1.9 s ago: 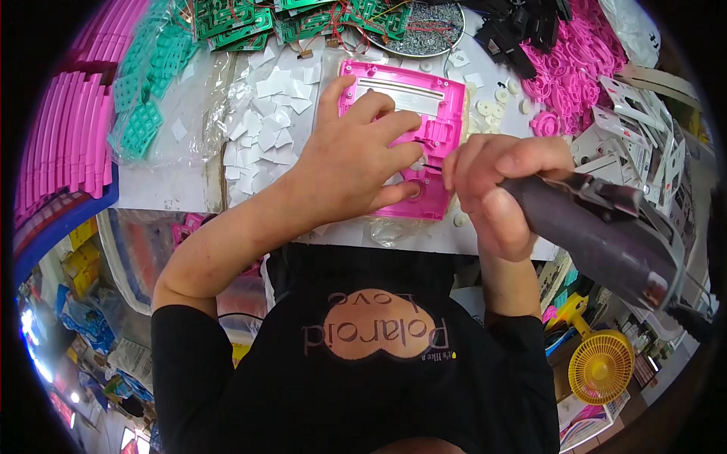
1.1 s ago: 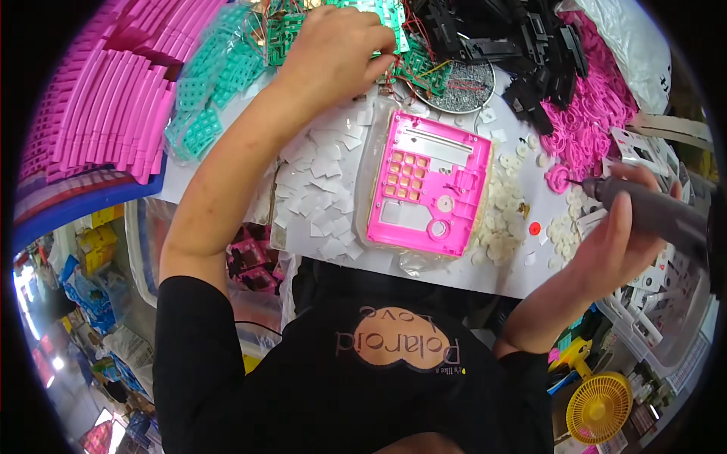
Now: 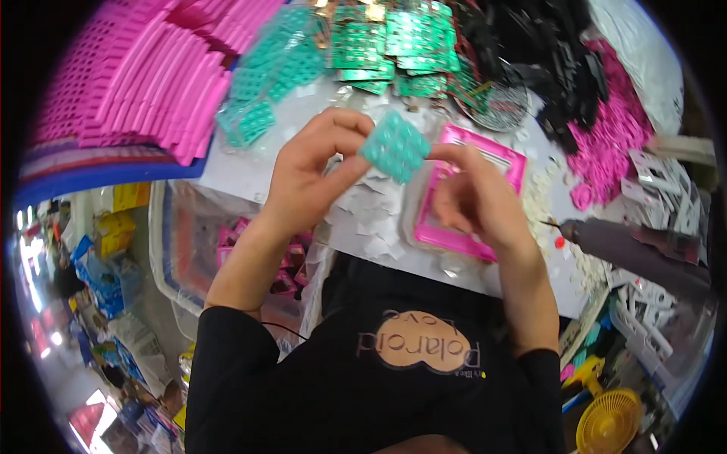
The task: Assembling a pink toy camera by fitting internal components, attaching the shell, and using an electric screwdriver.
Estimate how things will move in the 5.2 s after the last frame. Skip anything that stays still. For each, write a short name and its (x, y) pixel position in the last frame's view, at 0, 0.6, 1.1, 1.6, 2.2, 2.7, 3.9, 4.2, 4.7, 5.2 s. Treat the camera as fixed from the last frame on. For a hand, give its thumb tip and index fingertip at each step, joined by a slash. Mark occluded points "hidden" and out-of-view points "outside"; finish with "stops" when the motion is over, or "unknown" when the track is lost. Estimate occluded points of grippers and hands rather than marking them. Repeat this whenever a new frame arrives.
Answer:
teal rubber keypad: (395, 146) (449, 190) (447, 181) (443, 177) (455, 183) stops
brown-backed green circuit board with wires: (469, 84) (469, 84) (469, 84) (462, 84) (453, 83) (465, 91) (505, 53) (494, 79) (521, 90) (410, 173)
left hand: (368, 161)/(370, 155) (409, 214)/(427, 196) (421, 205)/(432, 191) (475, 102)/(474, 92) (413, 88)/(388, 74) (490, 51)/(492, 44) (418, 45)/(435, 27) (414, 48)/(430, 29) (400, 103)/(392, 102) (400, 184)/(407, 146)
right hand: (453, 162)/(423, 165) (462, 188)/(452, 167) (440, 240)/(455, 178) (422, 254)/(439, 184) (470, 102)/(475, 94) (479, 97)/(484, 94) (514, 76)/(525, 77) (503, 92)/(514, 93) (532, 116)/(522, 108) (425, 213)/(435, 188)

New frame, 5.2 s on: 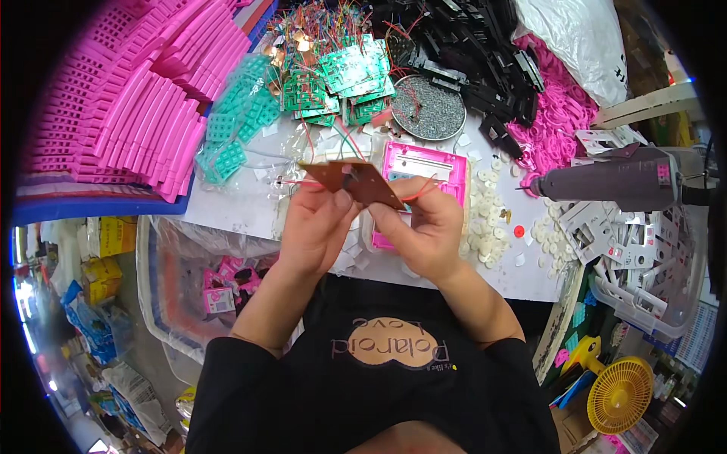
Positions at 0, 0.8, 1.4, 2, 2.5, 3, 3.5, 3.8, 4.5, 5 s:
brown-backed green circuit board with wires: (353, 183) (348, 181) (322, 184) (343, 194) (367, 216) (399, 250) (396, 230) (395, 233) (413, 199) (405, 195)
left hand: (346, 193)/(350, 162) (324, 187)/(329, 155) (290, 165)/(328, 150) (309, 170)/(336, 163) (347, 197)/(365, 196) (390, 238)/(403, 234) (378, 235)/(395, 221) (382, 241)/(397, 229) (392, 261)/(407, 243) (391, 268)/(409, 247)
right hand: (371, 214)/(376, 192) (439, 197)/(430, 196) (381, 191)/(376, 187) (374, 207)/(360, 173) (462, 272)/(462, 264) (408, 266)/(393, 218) (415, 239)/(396, 222) (421, 219)/(418, 201) (414, 196)/(413, 189) (401, 188)/(411, 174)

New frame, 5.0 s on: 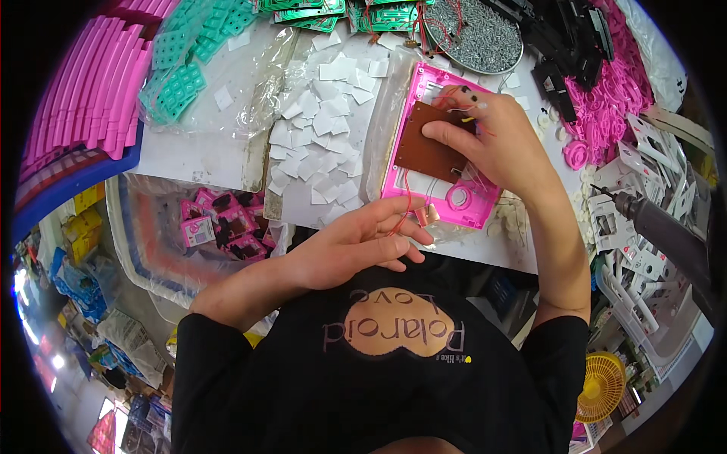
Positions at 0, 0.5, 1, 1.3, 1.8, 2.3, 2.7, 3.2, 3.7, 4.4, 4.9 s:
dark grey electric screwdriver: (672, 236) (672, 236) (672, 236) (672, 236) (672, 236) (672, 236) (667, 214) (622, 303) (636, 218) (603, 171) (638, 267)
left hand: (405, 242)/(426, 207) (365, 250)/(389, 185) (396, 215)/(418, 164) (399, 212)/(425, 164) (476, 33)/(465, 28) (501, 23)/(482, 14) (461, 160)/(462, 146) (442, 208)/(444, 195) (434, 176)/(420, 160) (423, 187)/(417, 175) (455, 171)/(457, 165)
right hand: (428, 129)/(442, 110) (429, 124)/(446, 105) (454, 157)/(491, 104) (425, 199)/(438, 144) (422, 197)/(439, 144) (664, 334)/(694, 311) (662, 236)/(678, 154) (583, 367)/(615, 288) (570, 182)/(593, 145) (513, 131)/(528, 113) (610, 306)/(626, 221)

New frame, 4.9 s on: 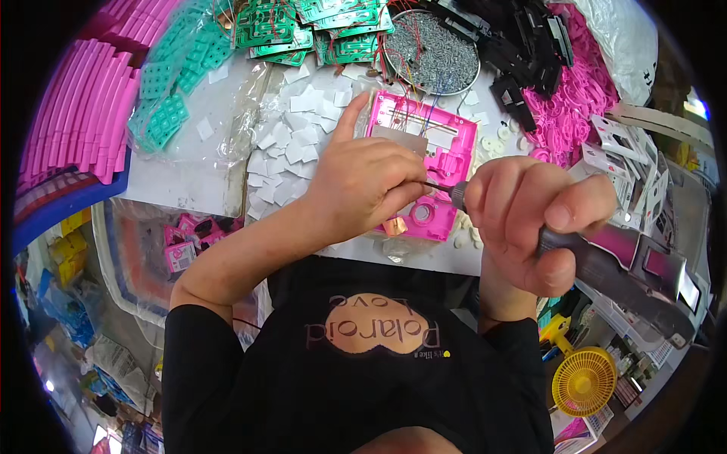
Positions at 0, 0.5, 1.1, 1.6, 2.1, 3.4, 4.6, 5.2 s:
dark grey electric screwdriver: (585, 255) (591, 235) (530, 237) (511, 250) (530, 261) (573, 92) (518, 245) (512, 239)
left hand: (415, 189)/(415, 183) (450, 87)/(442, 69) (468, 57)/(460, 51) (376, 186)/(363, 174) (365, 191)/(354, 190) (612, 173)/(611, 170) (356, 198)/(347, 195) (357, 197)/(349, 194)
right hand: (549, 293)/(558, 215) (556, 243)/(564, 178) (424, 230)/(447, 188) (381, 234)/(404, 194) (423, 260)/(444, 205) (492, 70)/(511, 54) (404, 216)/(429, 187) (402, 215)/(421, 179)

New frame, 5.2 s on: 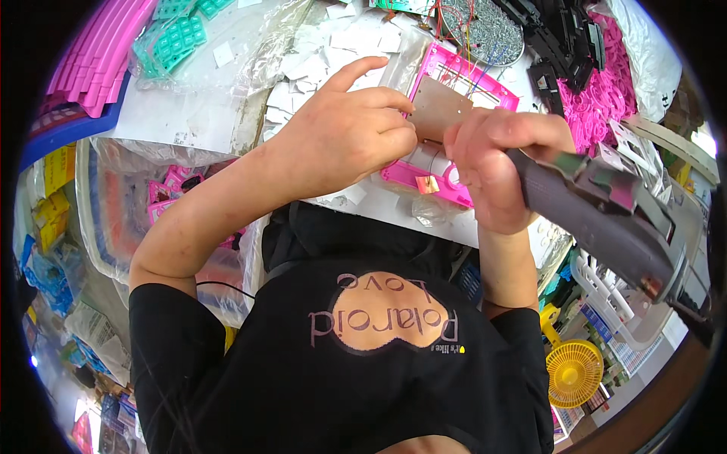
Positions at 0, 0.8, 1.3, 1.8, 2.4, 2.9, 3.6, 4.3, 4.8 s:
dark grey electric screwdriver: (579, 207) (585, 196) (587, 182) (588, 196) (590, 191) (590, 194) (594, 205) hidden hidden
right hand: (482, 161)/(503, 129) (506, 149)/(525, 136) (485, 135)/(506, 121) (501, 151)/(524, 132) (502, 147)/(516, 122) (520, 157)/(531, 129) (531, 169)/(542, 141) (570, 24)/(563, 16) (600, 44)/(595, 45)

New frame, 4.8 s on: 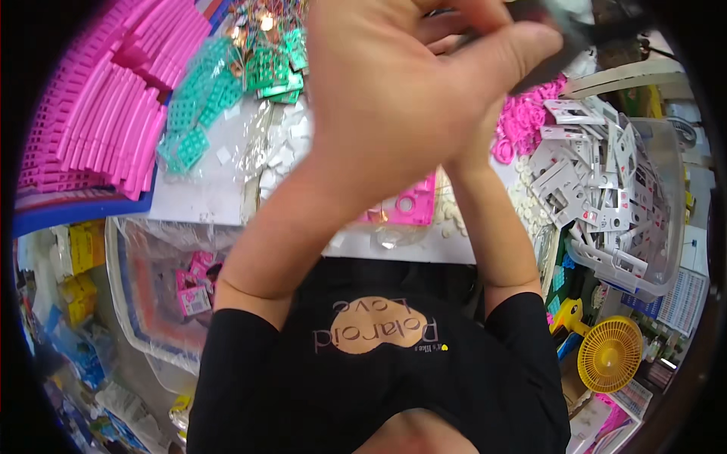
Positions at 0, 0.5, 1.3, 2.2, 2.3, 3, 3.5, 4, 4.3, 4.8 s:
dark grey electric screwdriver: (528, 51) (517, 155) (495, 152) (464, 182) (465, 183) (457, 174) (454, 118) (434, 106) (434, 91) (541, 122)
left hand: (523, 66)/(531, 48) (385, 191)/(365, 190) (337, 181)/(325, 182) (346, 205)/(351, 202) (346, 204)/(351, 202) (371, 211)/(370, 200) (374, 210)/(358, 174) (369, 218)/(360, 178) (374, 229)/(360, 190) (371, 217)/(371, 210)
right hand: (410, 60)/(413, 61) (469, 140)/(452, 104) (420, 145)/(422, 120) (363, 177)/(381, 158) (362, 179)/(381, 160) (428, 203)/(421, 161) (405, 117)/(394, 96) (352, 120)/(363, 110) (382, 102)/(369, 83) (434, 195)/(449, 161)

